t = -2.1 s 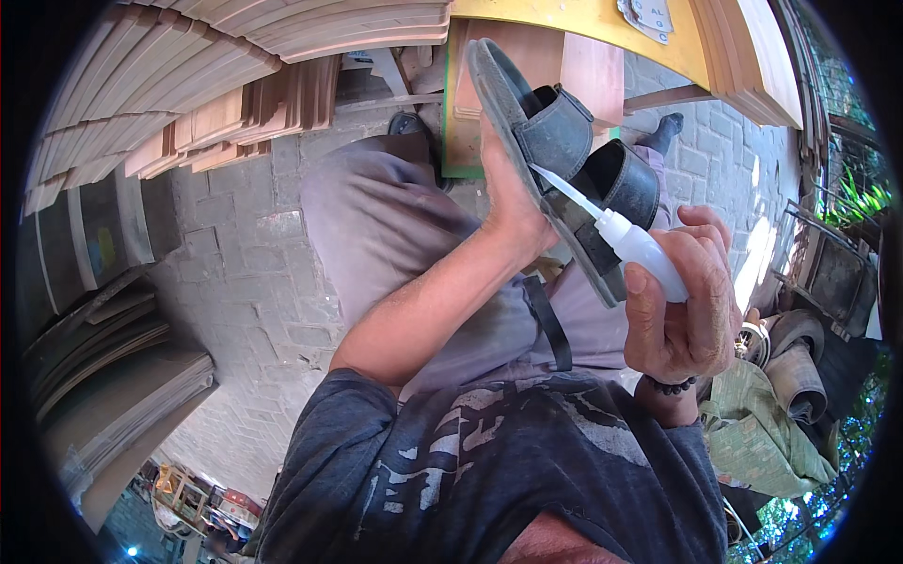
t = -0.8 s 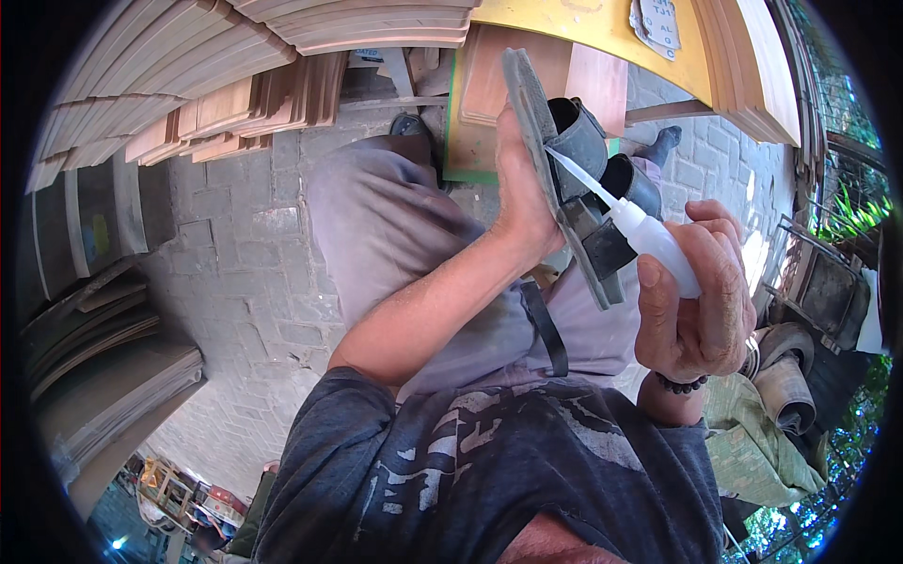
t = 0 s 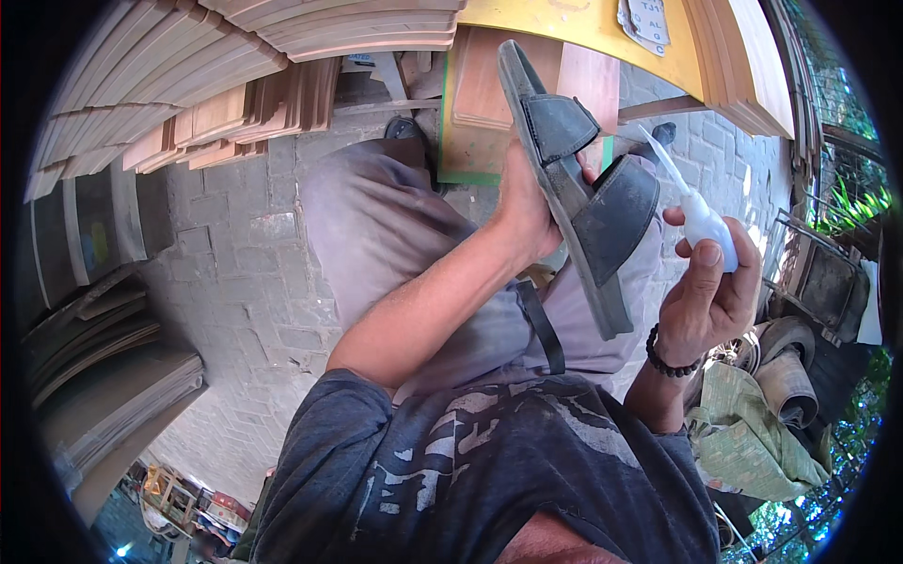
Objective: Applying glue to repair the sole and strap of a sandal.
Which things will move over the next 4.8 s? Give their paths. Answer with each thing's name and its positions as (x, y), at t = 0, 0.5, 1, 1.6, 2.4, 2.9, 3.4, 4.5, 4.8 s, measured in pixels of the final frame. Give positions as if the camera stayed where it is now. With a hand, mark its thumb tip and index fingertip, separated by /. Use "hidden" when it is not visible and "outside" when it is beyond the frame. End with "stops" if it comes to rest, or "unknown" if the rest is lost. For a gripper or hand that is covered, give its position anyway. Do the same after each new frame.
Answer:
black two-strap sandal: (576, 190) (594, 200) (614, 198) (628, 218) (634, 218) (716, 224) (737, 245) (671, 227) (676, 239)
white glue bottle with long nozzle: (704, 228) (696, 172) (722, 186) (738, 149) (768, 150) (838, 216) (849, 247) (753, 377) (752, 362)
left hand: (523, 117)/(575, 133) (590, 142)/(627, 163) (602, 140)/(642, 171) (602, 124)/(661, 174) (610, 122)/(652, 178) (635, 257)/(661, 236) (640, 311)/(668, 225) (601, 325)/(610, 310) (617, 323)/(619, 315)
right hand: (706, 240)/(714, 212) (702, 189)/(707, 165) (723, 204)/(731, 187) (747, 166)/(750, 145) (774, 168)/(779, 150) (847, 235)/(838, 215) (853, 266)/(849, 249) (752, 399)/(761, 371) (747, 375)/(760, 357)

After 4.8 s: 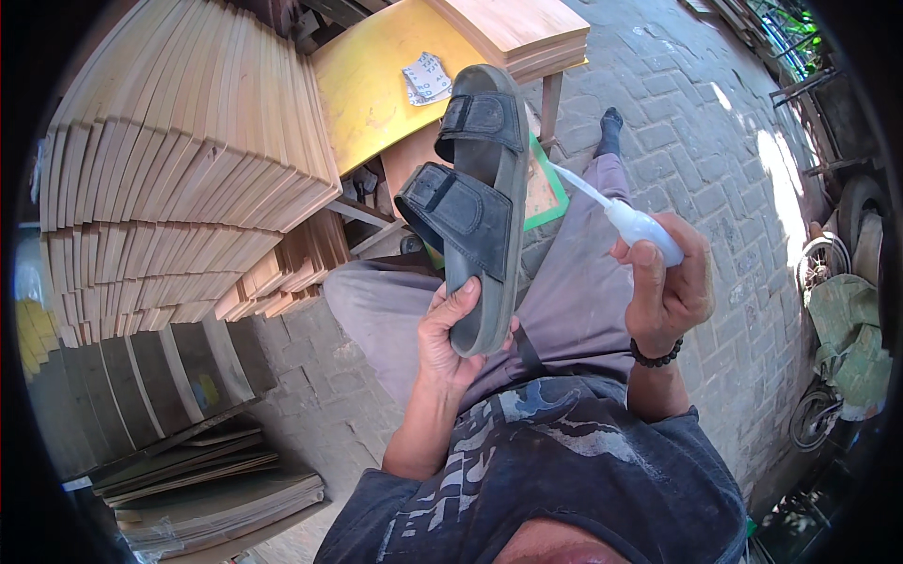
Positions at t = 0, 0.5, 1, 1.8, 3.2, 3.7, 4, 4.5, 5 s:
black two-strap sandal: (477, 202) (472, 213) (472, 215) (470, 222) (463, 223) (464, 228) stops
white glue bottle with long nozzle: (639, 230) (632, 206) (625, 203) (621, 209) (601, 198) (602, 185) (600, 178) (596, 193) (594, 167)
left hand: (458, 281)/(488, 279) (464, 289)/(488, 280) (462, 287)/(484, 279) (461, 295)/(476, 280) (461, 295)/(466, 265) (461, 299)/(465, 269) stops
right hand: (642, 246)/(653, 219) (629, 217)/(643, 195) (628, 211)/(635, 192) (617, 218)/(630, 197) (599, 202)/(604, 181) (596, 190)/(604, 170) (597, 181)/(605, 164) (594, 196)/(601, 179) (589, 171)/(599, 155)

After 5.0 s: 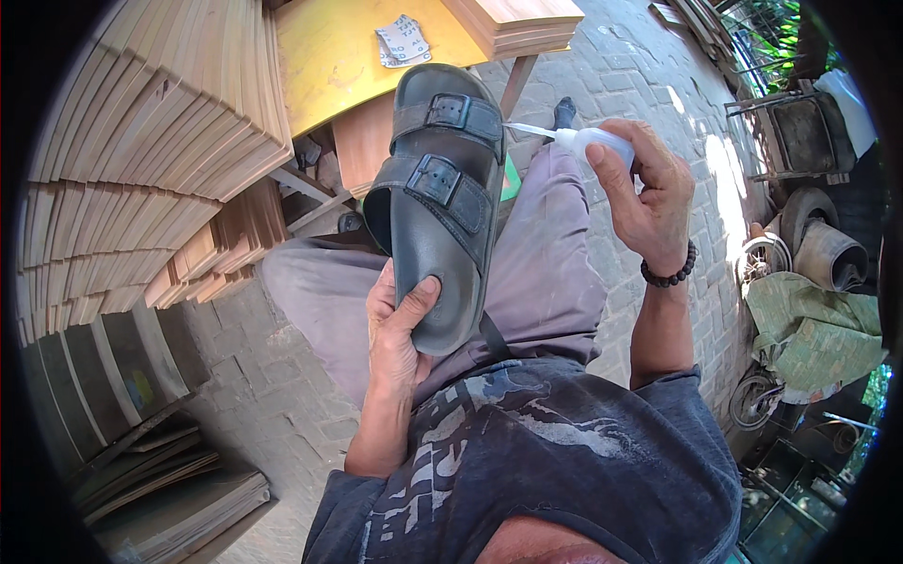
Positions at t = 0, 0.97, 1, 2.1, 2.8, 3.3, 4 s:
black two-strap sandal: (442, 200) (435, 200) (435, 199) (432, 200) (422, 195) stops
white glue bottle with long nozzle: (595, 145) (592, 140) (592, 139) (618, 151) (613, 176) (574, 268) (561, 259)
left hand: (436, 279)/(434, 248) (430, 281)/(424, 250) (431, 282)/(423, 250) (429, 291)/(415, 252) (422, 289)/(416, 249) (420, 270)/(425, 243) (420, 269)/(424, 246)
right hand: (592, 148)/(601, 134) (588, 145)/(596, 131) (588, 143)/(595, 130) (614, 156)/(625, 139) (608, 184)/(616, 165) (570, 275)/(582, 250) (557, 267)/(567, 243)

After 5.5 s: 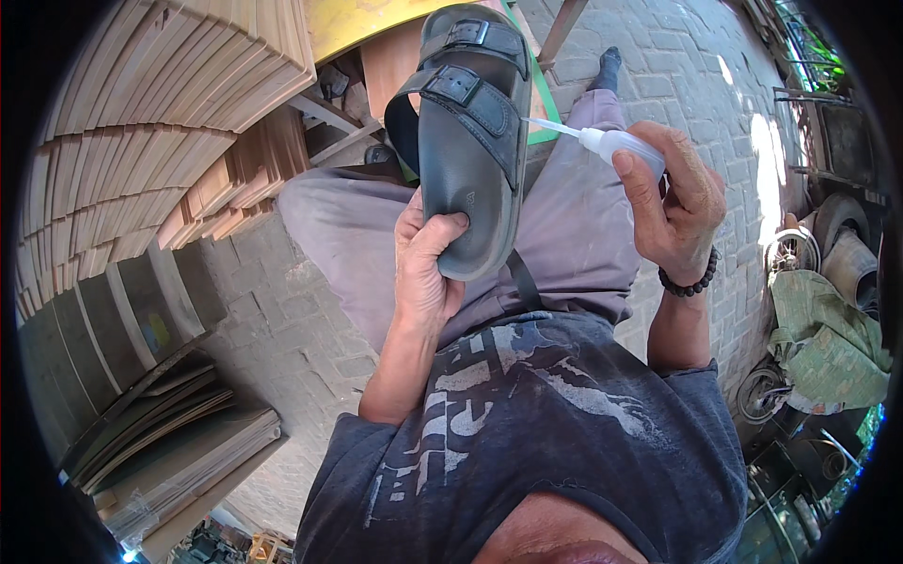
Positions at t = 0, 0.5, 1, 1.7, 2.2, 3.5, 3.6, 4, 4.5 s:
black two-strap sandal: (467, 127) (467, 127) (462, 125) (455, 125) (427, 116) (501, 108) (501, 109) (504, 112) (492, 113)
white glue bottle with long nozzle: (622, 149) (620, 159) (612, 185) (601, 209) (677, 189) (616, 191) (614, 187) (603, 167) (556, 199)
left hand: (460, 221)/(464, 180) (461, 218)/(465, 178) (457, 214)/(461, 175) (450, 209)/(455, 180) (460, 208)/(440, 155) (463, 212)/(436, 170) (465, 213)/(439, 170) (466, 214)/(441, 169) (461, 214)/(434, 171)
right hand: (621, 152)/(631, 132) (616, 167)/(627, 143) (610, 195)/(619, 171) (598, 218)/(609, 194) (684, 194)/(676, 174) (606, 201)/(630, 170) (604, 194)/(625, 166) (589, 174)/(609, 151) (553, 210)/(568, 183)

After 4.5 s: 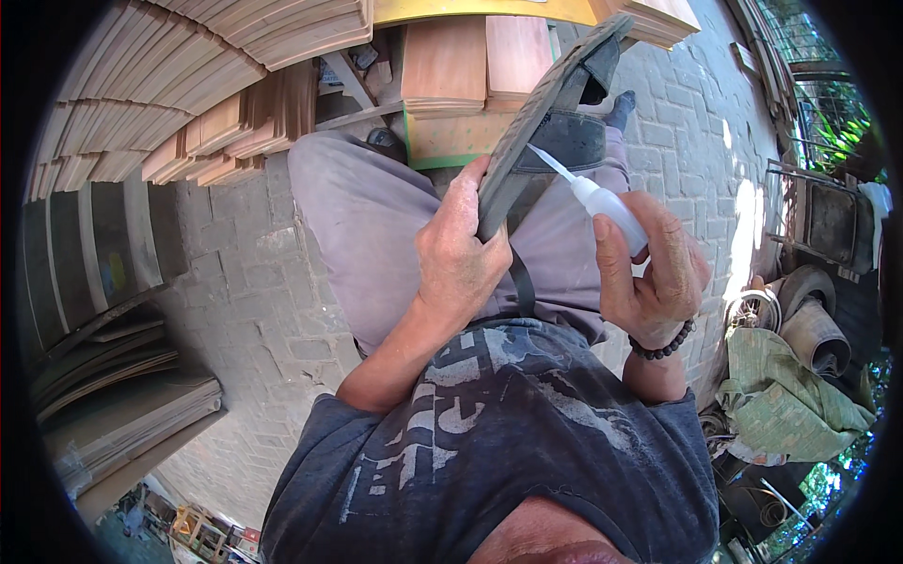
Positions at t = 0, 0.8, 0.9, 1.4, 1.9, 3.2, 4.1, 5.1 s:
black two-strap sandal: (550, 121) (545, 126) (546, 126) (546, 128) (542, 125) (525, 130) (532, 125) (566, 113)
white glue bottle with long nozzle: (608, 211) (623, 182) (628, 173) (625, 179) (593, 211) (576, 223) (582, 220) (735, 253)
left hand: (491, 207)/(482, 159) (489, 210)/(481, 162) (488, 211)/(482, 163) (487, 211)/(482, 163) (490, 205)/(481, 158) (488, 209)/(473, 165) (492, 205)/(476, 167) (529, 222)/(508, 190)
right hand: (601, 220)/(623, 200) (615, 189)/(635, 168) (619, 179)/(639, 160) (617, 186)/(635, 166) (588, 216)/(605, 195) (571, 230)/(587, 209) (578, 229)/(596, 209) (755, 269)/(739, 235)

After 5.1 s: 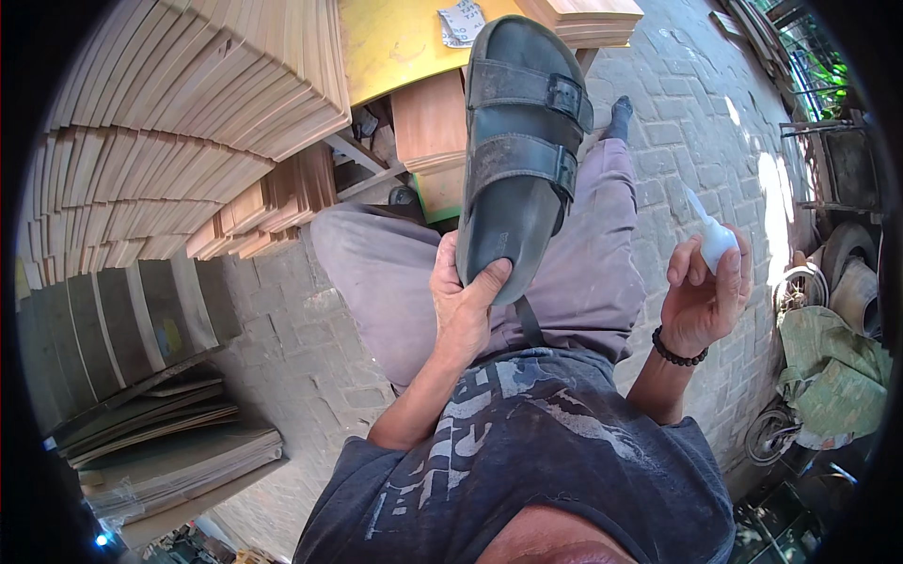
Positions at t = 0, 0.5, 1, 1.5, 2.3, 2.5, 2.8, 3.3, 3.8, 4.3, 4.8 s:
black two-strap sandal: (519, 152) (559, 154) (557, 162) (563, 173) (570, 192) (570, 191) (566, 188) (559, 184) (547, 184) (555, 187) (546, 186)
white glue bottle with long nozzle: (717, 243) (730, 246) (727, 240) (750, 229) (716, 180) (723, 186) (707, 180) (692, 170) (636, 174) (637, 142) (593, 114)
left hand: (505, 261)/(485, 236) (528, 274)/(504, 246) (521, 277)/(492, 247) (519, 277)/(495, 251) (515, 289)/(491, 257) (515, 289)/(490, 256) (515, 290)/(489, 253) (509, 292)/(487, 250) (516, 282)/(492, 252) (527, 286)/(509, 257) (522, 285)/(507, 256)
right hand: (741, 254)/(718, 222) (753, 256)/(730, 227) (752, 248)/(728, 219) (770, 249)/(758, 211) (719, 186)/(725, 159) (716, 187)/(728, 166) (702, 183)/(717, 161) (683, 169)/(705, 149) (628, 180)/(649, 153) (625, 143)/(644, 123) (583, 117)/(598, 97)

